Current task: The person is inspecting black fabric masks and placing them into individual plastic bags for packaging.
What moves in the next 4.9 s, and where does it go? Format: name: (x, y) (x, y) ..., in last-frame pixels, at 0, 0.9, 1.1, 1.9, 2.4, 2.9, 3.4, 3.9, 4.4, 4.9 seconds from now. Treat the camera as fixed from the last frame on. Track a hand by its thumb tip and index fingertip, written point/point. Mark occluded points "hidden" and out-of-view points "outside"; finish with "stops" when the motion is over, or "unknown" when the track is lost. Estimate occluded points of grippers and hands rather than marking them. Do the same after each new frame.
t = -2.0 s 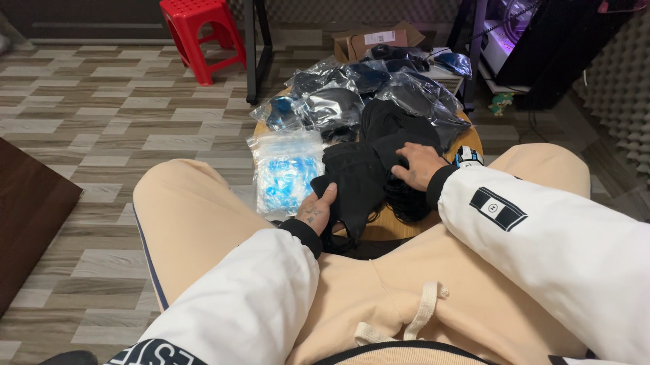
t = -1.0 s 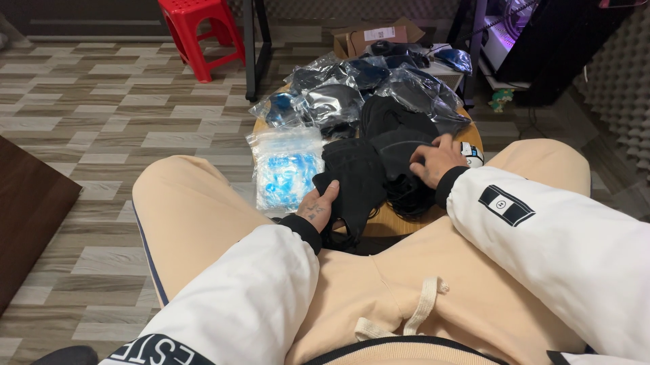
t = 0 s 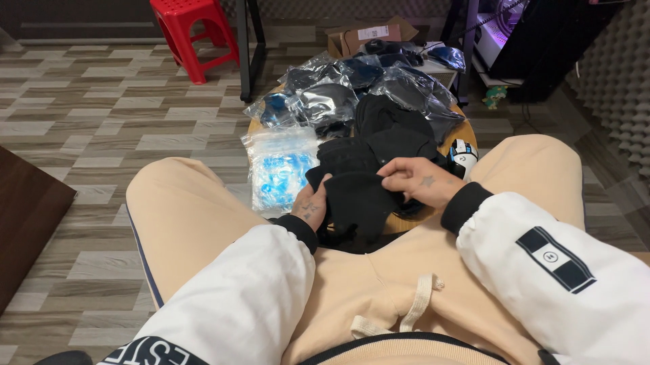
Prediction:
stack of black fabric masks: (343, 205) (353, 203) (354, 202) (355, 197) (345, 197) stops
black fabric mask: (360, 200) (358, 198) (358, 198) (357, 194) (349, 194) stops
black fabric mask: (402, 147) (402, 147) (402, 147) (402, 147) (402, 147) (402, 147) (402, 147) (401, 156) (405, 159) (402, 179)
left hand: (334, 171)/(322, 179) (341, 167)/(334, 183) (336, 163)/(338, 172) (318, 157)/(338, 158) (326, 177)/(317, 183) (333, 175)/(320, 182) (338, 175)/(324, 182) (341, 173)/(324, 181) (342, 173)/(325, 181) (329, 176)/(316, 182)
right hand: (388, 183)/(382, 177) (378, 182)/(382, 178) (375, 181)/(375, 186) (373, 169)/(372, 186) (385, 166)/(388, 169) (399, 169)/(402, 157) (406, 167)/(410, 170) (422, 162)/(429, 150) (439, 151)/(438, 148) (421, 159)/(416, 158)

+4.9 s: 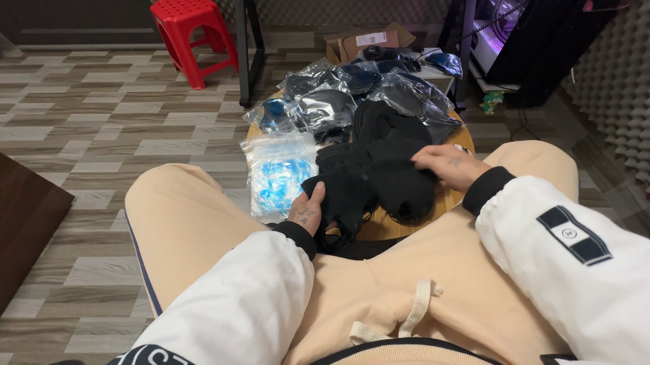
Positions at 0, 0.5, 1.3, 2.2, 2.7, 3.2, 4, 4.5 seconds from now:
black fabric mask: (398, 184) (351, 198) (353, 196) (343, 195) (340, 196) (339, 195) (338, 194) hidden
black fabric mask: hidden (397, 155) (397, 155) (397, 155) (397, 155) (397, 155) (400, 157) (351, 199)
left hand: (326, 180)/(313, 186) (333, 180)/(330, 182) (324, 162)/(332, 168) (334, 180)/(321, 187) (338, 180)/(323, 187) (339, 181)/(326, 188) (334, 180)/(321, 187) (336, 177)/(322, 181)
right hand: (417, 163)/(412, 162) (378, 184)/(381, 182) (375, 177)/(373, 187) (380, 172)/(385, 169) (388, 180)/(396, 162) (396, 173)/(400, 172) (425, 142)/(421, 137) (379, 181)/(374, 178)

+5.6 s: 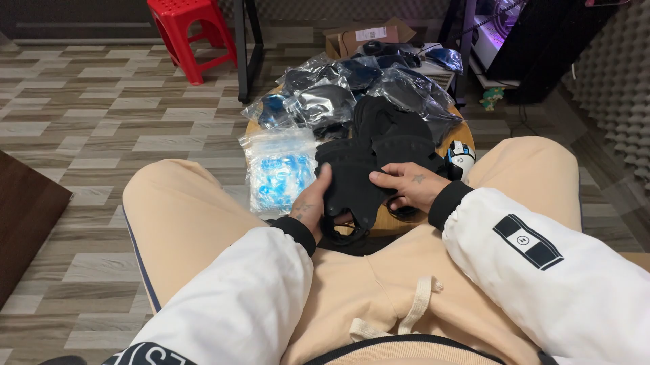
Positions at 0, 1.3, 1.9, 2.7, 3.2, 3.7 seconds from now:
stack of black fabric masks: (352, 195) (339, 197) (335, 196) (347, 201) (353, 199) (352, 194)
black fabric mask: (354, 189) (343, 193) (339, 192) hidden hidden hidden
black fabric mask: (402, 150) (402, 150) (400, 160) (350, 191) (355, 190) (355, 187)
left hand: (330, 160)/(336, 167) (343, 180)/(326, 187) (340, 179)/(322, 185) (346, 175)/(332, 181) (338, 150)/(335, 172) (320, 154)/(333, 161)
right hand: (371, 176)/(373, 182) (403, 172)/(404, 171) (417, 162)/(418, 150) (370, 176)/(369, 172) (376, 172)/(378, 170) (374, 169)/(372, 181)

